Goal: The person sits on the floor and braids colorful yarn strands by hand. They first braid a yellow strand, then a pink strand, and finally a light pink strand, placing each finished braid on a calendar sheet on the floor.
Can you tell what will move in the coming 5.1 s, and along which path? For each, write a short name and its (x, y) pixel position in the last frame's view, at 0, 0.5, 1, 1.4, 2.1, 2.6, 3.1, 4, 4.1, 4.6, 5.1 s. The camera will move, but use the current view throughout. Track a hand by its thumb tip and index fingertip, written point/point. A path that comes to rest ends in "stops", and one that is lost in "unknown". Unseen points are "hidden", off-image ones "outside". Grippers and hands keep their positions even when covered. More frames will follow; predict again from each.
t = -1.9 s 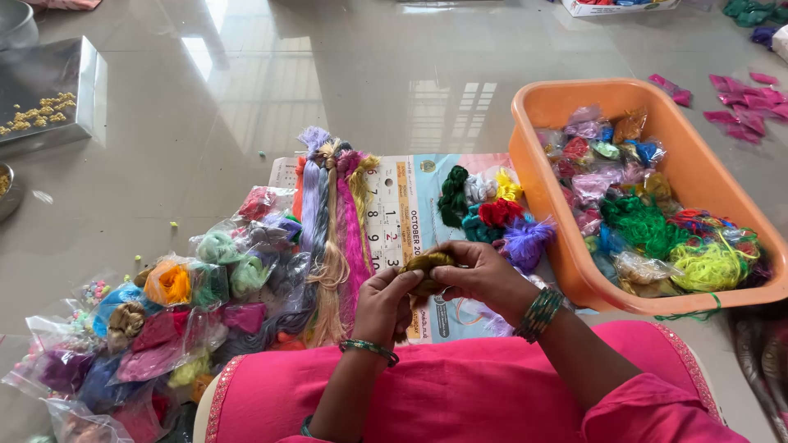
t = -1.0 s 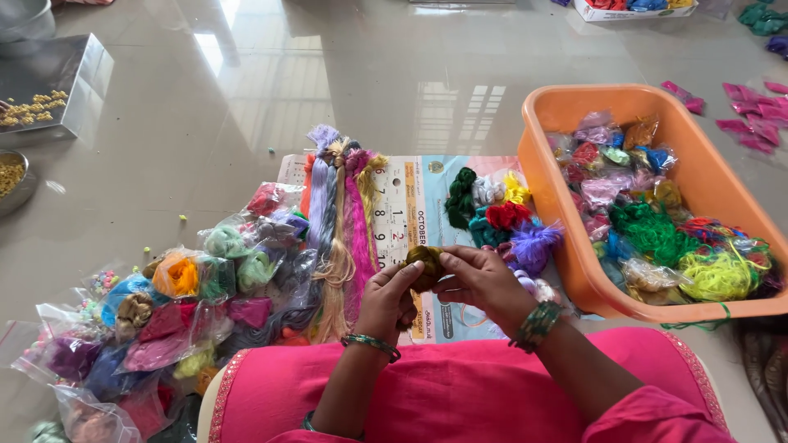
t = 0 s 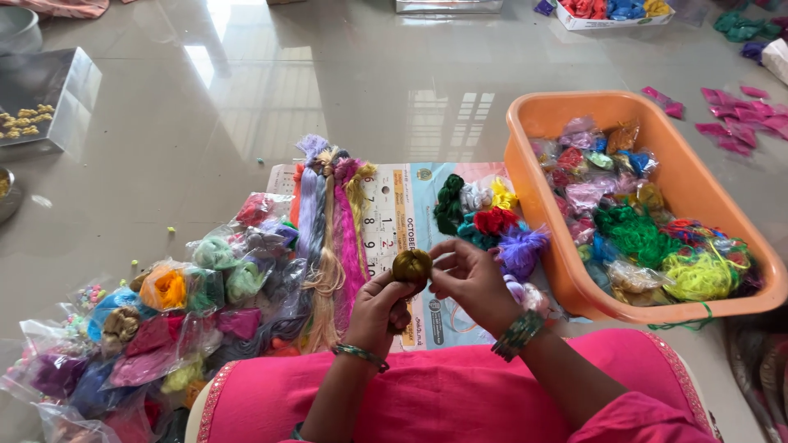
olive green yarn bundle: (411, 267) (418, 276) (422, 282) (412, 281) (416, 299) (448, 284) (448, 268) stops
golden yellow yarn skein: (358, 203) (358, 203) (358, 203) (358, 203) (358, 203) (358, 203) (358, 203) (375, 211) (379, 210) (386, 215) (393, 242)
left hand: (405, 285)/(411, 278) (395, 283)/(412, 274) (398, 276)/(410, 279) (387, 272)/(399, 285) (398, 277)/(408, 271) (348, 273)/(348, 263) (320, 266)/(322, 259) (358, 271)/(367, 266) (362, 271)/(370, 267) (367, 277)/(374, 274) (369, 266)/(334, 233)
right hand: (432, 271)/(429, 258) (423, 288)/(428, 274) (429, 294)/(440, 280) (415, 302)/(407, 272) (419, 277)/(409, 271) (434, 331)/(427, 287) (407, 293)/(400, 264) (405, 175)/(407, 166) (410, 173)/(414, 165) (398, 171)/(401, 167) (424, 128)/(395, 117)

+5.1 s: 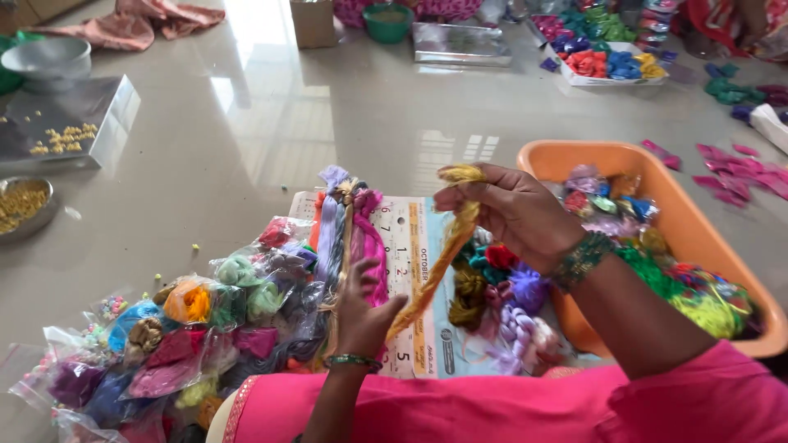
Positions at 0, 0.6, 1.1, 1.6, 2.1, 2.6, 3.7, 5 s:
golden yellow yarn skein: (440, 267) (474, 259) (492, 299) (468, 299) (477, 278) (501, 293) (443, 368) (428, 304)
left hand: (406, 294)/(378, 263) (415, 319)/(419, 309) (461, 324)/(432, 214) (413, 346)/(412, 338) (496, 310)/(490, 284) (467, 315)/(473, 324) (397, 307)/(424, 311) (418, 302)/(430, 311)
right hand: (470, 183)/(446, 173) (555, 168)/(534, 157) (501, 243)/(477, 238) (538, 222)/(535, 244) (493, 281)/(479, 296) (581, 276)/(553, 253) (520, 433)/(496, 407) (450, 305)/(454, 296)

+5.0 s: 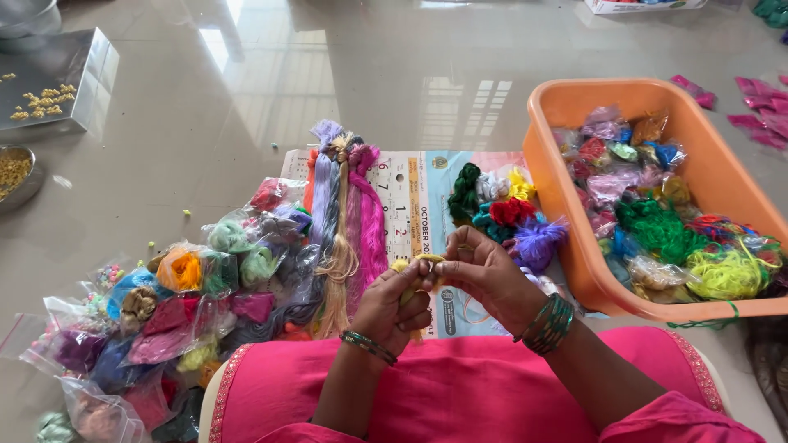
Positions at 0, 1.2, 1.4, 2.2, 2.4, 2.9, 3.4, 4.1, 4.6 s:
golden yellow yarn skein: (419, 266) (400, 277) (402, 286) (421, 304) (416, 282) (438, 274) (417, 265) (433, 260) (440, 249)
left hand: (409, 261)/(423, 272) (404, 291)/(399, 298) (405, 305)/(400, 309) (421, 321)/(424, 337) (410, 288)/(415, 283) (416, 285)/(428, 278) (386, 269)/(389, 263) (364, 269)/(375, 283) (358, 268)/(369, 277)
right hand: (445, 265)/(450, 253) (415, 296)/(411, 278) (405, 307)/(399, 282) (427, 323)/(430, 321) (430, 285)/(422, 281) (462, 245)/(453, 255) (456, 254)/(451, 263) (501, 252)/(489, 249) (505, 231)/(497, 229)

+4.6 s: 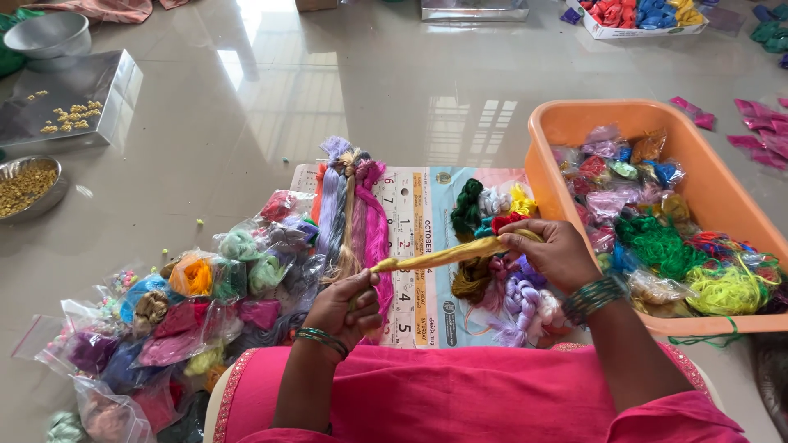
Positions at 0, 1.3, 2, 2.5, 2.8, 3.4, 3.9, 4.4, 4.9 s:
golden yellow yarn skein: (443, 256) (423, 296) (438, 288) (434, 281) (428, 270) (426, 282) (404, 299) (421, 293) (424, 285)
left hand: (364, 273)/(373, 282) (425, 299)/(425, 299) (430, 290)/(428, 269) (414, 278)/(420, 282) (407, 275)/(419, 283) (395, 284)/(398, 311) (401, 283)/(417, 296) (434, 306)/(433, 309) (414, 282)/(424, 279)
right hand: (507, 239)/(499, 238) (437, 296)/(432, 300) (456, 275)/(441, 290) (436, 282)/(424, 278) (464, 252)/(444, 244) (459, 258)/(457, 248) (418, 316)/(405, 309) (431, 282)/(419, 281) (442, 276)/(429, 275)

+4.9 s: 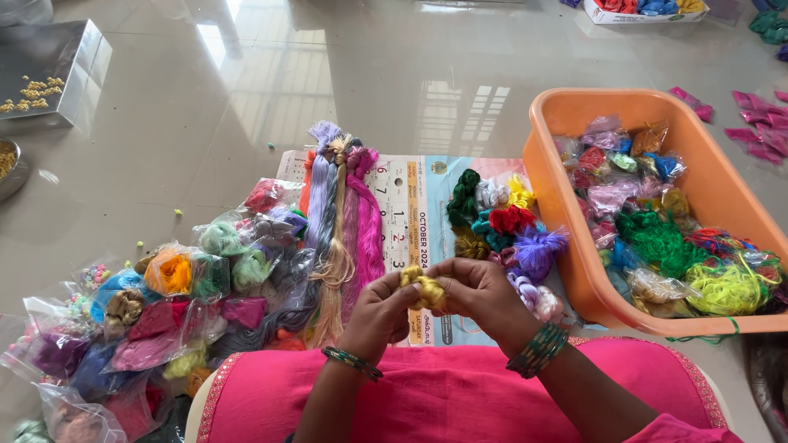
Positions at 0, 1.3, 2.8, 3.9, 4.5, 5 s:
left hand: (412, 284)/(423, 281) (422, 281)/(428, 278) (387, 271)/(391, 264) (295, 272)/(302, 264) (350, 271)/(359, 264) (355, 269)/(364, 266)
right hand: (442, 279)/(428, 277) (442, 278)/(436, 279) (438, 275)/(444, 289) (461, 327)/(470, 322) (385, 208)/(390, 198) (432, 206)/(434, 207)

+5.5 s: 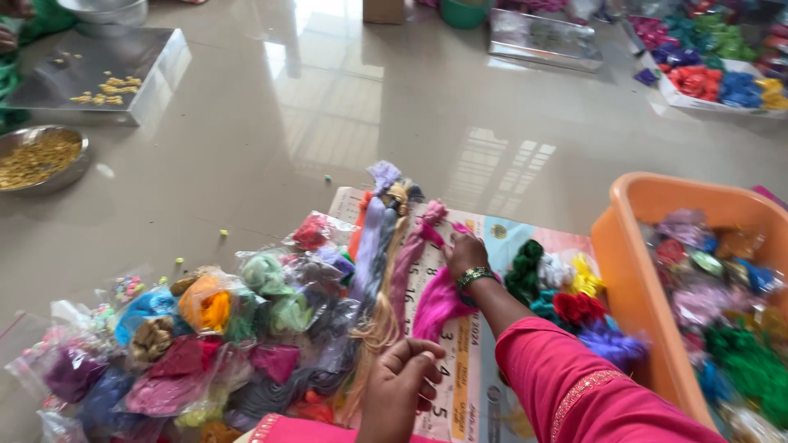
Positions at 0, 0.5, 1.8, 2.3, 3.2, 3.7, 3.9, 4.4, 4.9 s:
bright pink yarn skein: (435, 295) (424, 311) hidden hidden outside outside outside hidden outside
left hand: (427, 355)/(438, 355) (404, 351)/(410, 345) outside outside outside/(237, 434) (254, 396)/(236, 397) (328, 399)/(291, 346) (515, 359)/(520, 351) outside/(426, 363)
right hand: (446, 245)/(449, 243) (448, 204)/(440, 205) outside outside outside outside outside/(786, 435) outside/(730, 416) outside/(705, 427)

